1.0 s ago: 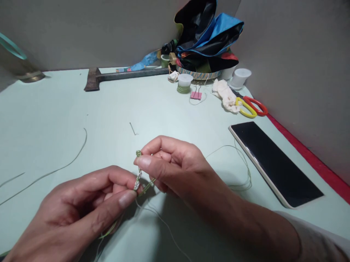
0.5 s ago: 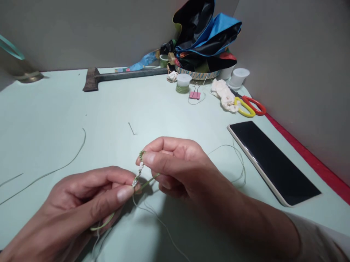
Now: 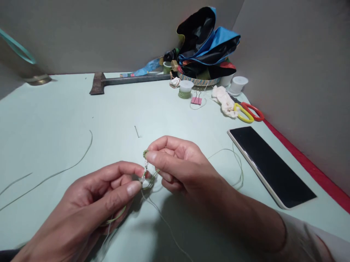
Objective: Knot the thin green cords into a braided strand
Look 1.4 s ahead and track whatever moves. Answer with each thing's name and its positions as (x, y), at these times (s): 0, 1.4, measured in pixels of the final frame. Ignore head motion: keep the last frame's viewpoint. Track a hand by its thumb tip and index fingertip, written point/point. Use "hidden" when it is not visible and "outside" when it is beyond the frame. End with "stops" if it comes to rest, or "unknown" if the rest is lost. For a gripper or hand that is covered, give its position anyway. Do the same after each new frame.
green and white braided cord strand: (145, 172) (141, 181)
left hand: (140, 168)/(149, 167) (134, 167)/(142, 171)
right hand: (137, 168)/(152, 158) (134, 186)/(142, 179)

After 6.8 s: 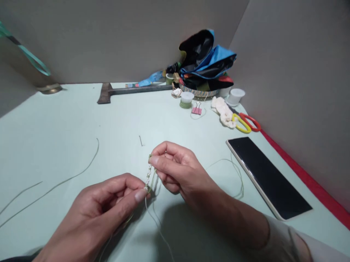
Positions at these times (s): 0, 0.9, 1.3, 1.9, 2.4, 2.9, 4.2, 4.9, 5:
green and white braided cord strand: (149, 177) (138, 149) (139, 150) (139, 154) (139, 151) (138, 151) (142, 172) (142, 161) (142, 160)
left hand: (144, 188)/(142, 202) (143, 151)/(134, 168) (144, 152)/(135, 168) (143, 151)/(133, 168) (143, 152)/(131, 168) (141, 151)/(131, 168) (146, 176)/(129, 193) (150, 168)/(134, 183) (148, 164)/(134, 181)
right hand: (141, 163)/(154, 163) (134, 134)/(140, 140) (135, 136)/(138, 134) (139, 138)/(137, 139) (137, 136)/(136, 137) (137, 140)/(136, 139) (155, 164)/(153, 171) (146, 151)/(145, 151) (145, 151)/(144, 149)

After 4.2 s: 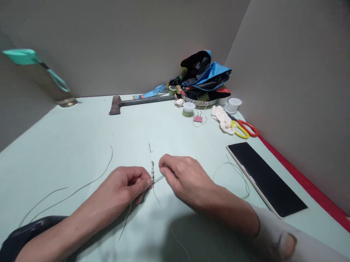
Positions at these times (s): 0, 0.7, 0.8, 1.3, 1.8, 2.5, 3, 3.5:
green and white braided cord strand: (153, 175) (153, 166) (153, 165) (151, 157) (150, 158) (149, 156) stops
left hand: (157, 178)/(142, 195) (160, 172)/(146, 185) (158, 168)/(146, 184) (155, 159)/(146, 173) (150, 153)/(148, 158) (153, 140)/(151, 150) (155, 141)/(148, 148) (156, 144)/(149, 148)
right hand: (163, 168)/(161, 175) (155, 157)/(155, 157) (154, 157)/(154, 155) (152, 148)/(152, 148) stops

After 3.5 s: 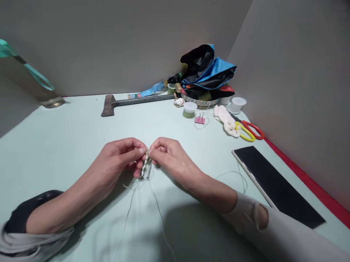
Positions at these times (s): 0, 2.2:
green and white braided cord strand: (145, 166) (150, 173)
left hand: (156, 153)/(147, 158) (114, 228)/(137, 204)
right hand: (149, 155)/(152, 157) (175, 203)/(158, 200)

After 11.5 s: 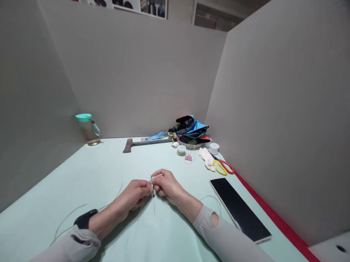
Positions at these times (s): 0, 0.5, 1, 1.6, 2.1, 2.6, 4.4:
green and white braided cord strand: (152, 188) (147, 175) (149, 188) (156, 191) (153, 189) (153, 183) (161, 184)
left hand: (156, 184)/(155, 187) (154, 180)/(149, 191) (149, 188)/(148, 209) (143, 190)/(141, 206) (141, 192)/(139, 211) (140, 182)/(144, 195) unknown
right hand: (147, 173)/(148, 173) (146, 175)/(148, 175) (143, 211)/(156, 216) (141, 228)/(164, 222) (135, 235)/(162, 226) (145, 198)/(154, 204) (148, 199)/(160, 195)

